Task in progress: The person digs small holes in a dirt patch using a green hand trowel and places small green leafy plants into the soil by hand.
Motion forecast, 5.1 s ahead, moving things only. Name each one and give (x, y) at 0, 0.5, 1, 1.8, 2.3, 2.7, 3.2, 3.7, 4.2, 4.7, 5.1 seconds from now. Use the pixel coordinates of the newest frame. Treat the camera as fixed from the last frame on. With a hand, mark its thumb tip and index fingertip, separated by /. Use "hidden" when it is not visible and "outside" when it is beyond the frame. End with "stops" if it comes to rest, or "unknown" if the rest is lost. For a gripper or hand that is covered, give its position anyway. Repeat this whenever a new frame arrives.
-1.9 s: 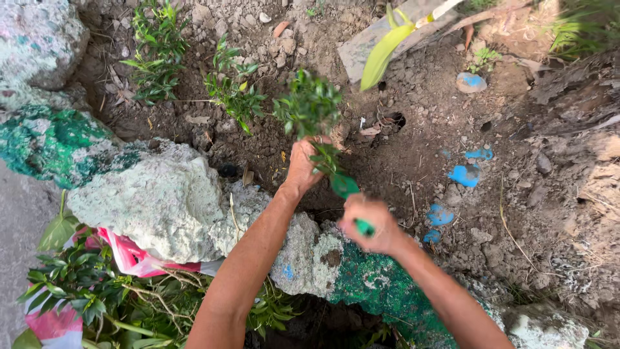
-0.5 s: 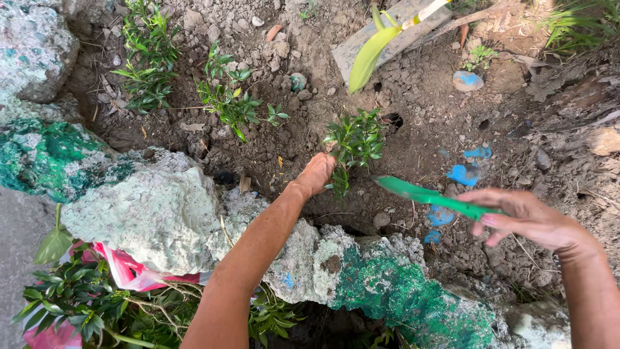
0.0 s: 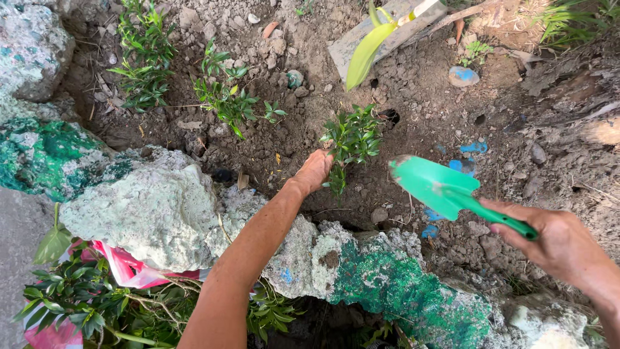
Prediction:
green hand trowel: (457, 197) (397, 192) (410, 177) (398, 224) (386, 209) (410, 221) (396, 225) (381, 221) (377, 219) (401, 223) (375, 216)
right hand: (486, 229)/(480, 208) (415, 221)/(405, 195) (421, 200)/(418, 178) (422, 243)/(412, 223) (415, 232)/(404, 212) (441, 247)/(421, 222) (421, 245)/(405, 222) (407, 241)/(394, 223) (410, 230)/(380, 212) (434, 250)/(415, 224) (385, 228)/(374, 211)

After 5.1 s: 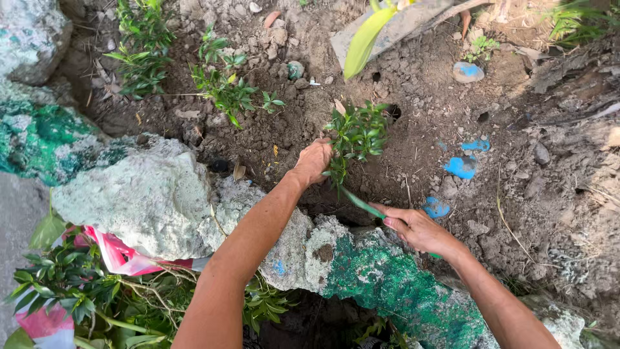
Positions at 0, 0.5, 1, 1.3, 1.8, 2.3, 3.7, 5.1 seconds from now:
green hand trowel: (373, 210) (388, 208) (430, 200) (400, 186) (385, 162) (379, 162) (405, 180) (413, 183)
left hand: (326, 169)/(330, 160) (327, 166)/(326, 156) (322, 174)/(324, 156) (324, 176)/(326, 160) (318, 174)/(325, 157) (329, 177)/(337, 164) (329, 157)/(337, 156) (304, 151)/(306, 128)
right hand: (382, 223)/(371, 206) (419, 228)/(393, 205) (446, 220)/(452, 211) (413, 207)/(418, 189) (390, 173)/(402, 168) (387, 168)/(396, 160) (336, 185)/(343, 157) (437, 217)/(435, 194)

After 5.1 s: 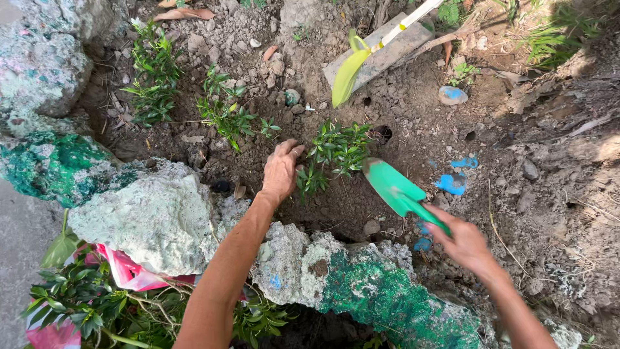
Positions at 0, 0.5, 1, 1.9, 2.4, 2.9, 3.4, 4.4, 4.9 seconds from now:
green hand trowel: (404, 197) (398, 203) (395, 187) (429, 210) (414, 195) (407, 215) (436, 231) (417, 250) (459, 200)
left hand: (299, 168)/(301, 147) (305, 174)/(309, 149) (301, 179)/(311, 152) (304, 181)/(312, 159) (304, 177)/(309, 158) (283, 189)/(284, 179) (378, 226)/(376, 205) (363, 226)/(373, 203) (360, 224)/(371, 207)
right hand: (428, 229)/(426, 208) (413, 228)/(413, 204) (404, 211)/(406, 189) (446, 246)/(444, 223) (420, 221)/(423, 200) (429, 243)/(424, 219) (457, 233)/(465, 229) (398, 288)/(412, 290) (544, 175)/(523, 179)

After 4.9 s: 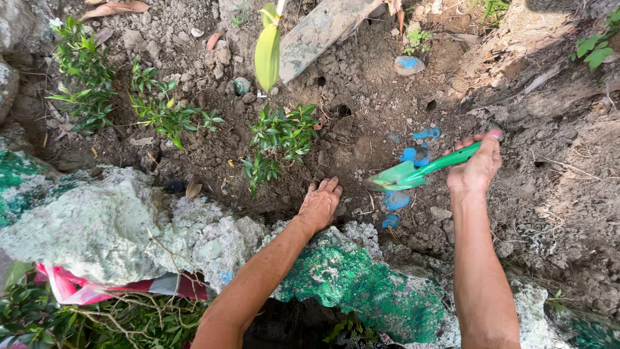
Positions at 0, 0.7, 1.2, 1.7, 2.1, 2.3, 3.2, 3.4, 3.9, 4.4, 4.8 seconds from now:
green hand trowel: (421, 172) (419, 171) (409, 171) (417, 186) (445, 172) (413, 179) (444, 175) (417, 172) (419, 176) (430, 170) (419, 181)
left hand: (329, 208)/(339, 189) (328, 212)/(339, 188) (342, 194)/(348, 175) (354, 197)/(361, 174) (338, 191)/(344, 176) (348, 198)/(353, 174) (343, 192)/(349, 175) (344, 193)/(350, 172) (344, 199)/(355, 172) (345, 193)/(357, 178) (346, 198)/(358, 170)
right hand: (499, 135)/(480, 142) (489, 144)/(476, 153) (470, 140)/(465, 155) (481, 160)/(471, 173) (493, 154)/(496, 162) (451, 146)/(456, 157) (490, 160)/(489, 167) (458, 141)/(457, 152) (475, 148)/(470, 157) (466, 135)/(473, 145) (465, 155)/(461, 169)

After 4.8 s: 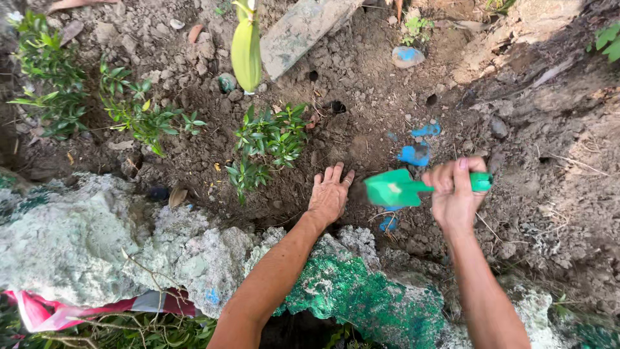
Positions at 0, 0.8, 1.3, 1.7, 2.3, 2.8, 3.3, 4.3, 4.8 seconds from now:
green hand trowel: (415, 186) (408, 189) (416, 174) (424, 159) (414, 206) (406, 173) (397, 184) (413, 187) (441, 161)
left hand: (337, 199)/(351, 170) (336, 200)/(350, 178) (335, 202)/(350, 180) (338, 193)/(343, 162) (348, 196)/(355, 184) (336, 187)/(341, 162) (339, 188)/(342, 164) (335, 193)/(346, 167) (336, 195)/(351, 182)
right hand: (464, 161)/(458, 175) (442, 168)/(449, 172) (478, 149)/(467, 157) (494, 130)/(485, 137) (439, 215)/(440, 225) (457, 138)/(452, 152) (419, 187)/(420, 190) (473, 169)/(463, 180) (500, 139)/(491, 155)

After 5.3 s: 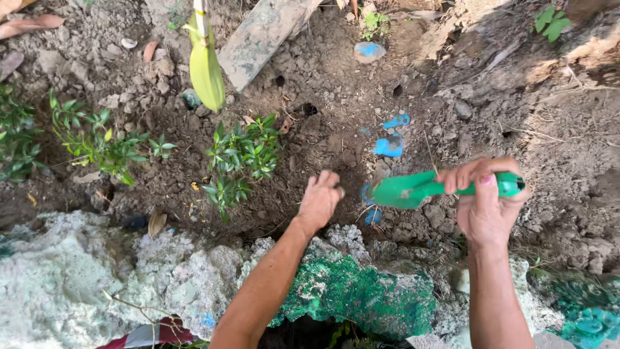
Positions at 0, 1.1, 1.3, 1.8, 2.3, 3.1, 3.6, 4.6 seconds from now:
green hand trowel: (431, 187) (411, 225) (403, 212) (383, 212) (370, 200) (369, 223) (401, 222) (409, 207)
left hand: (332, 201)/(336, 198) (325, 213)/(336, 188) (325, 211)/(333, 184) (321, 199)/(328, 185) (310, 192)/(318, 174) (319, 204)/(327, 188) (322, 203)/(325, 186) (327, 205)/(332, 188)
right hand: (478, 174)/(472, 178) (422, 233)/(419, 228) (415, 220)/(402, 218) (393, 197)/(395, 202) (378, 184)/(389, 182) (355, 218)/(365, 222) (414, 222)/(425, 222) (432, 200)/(442, 196)

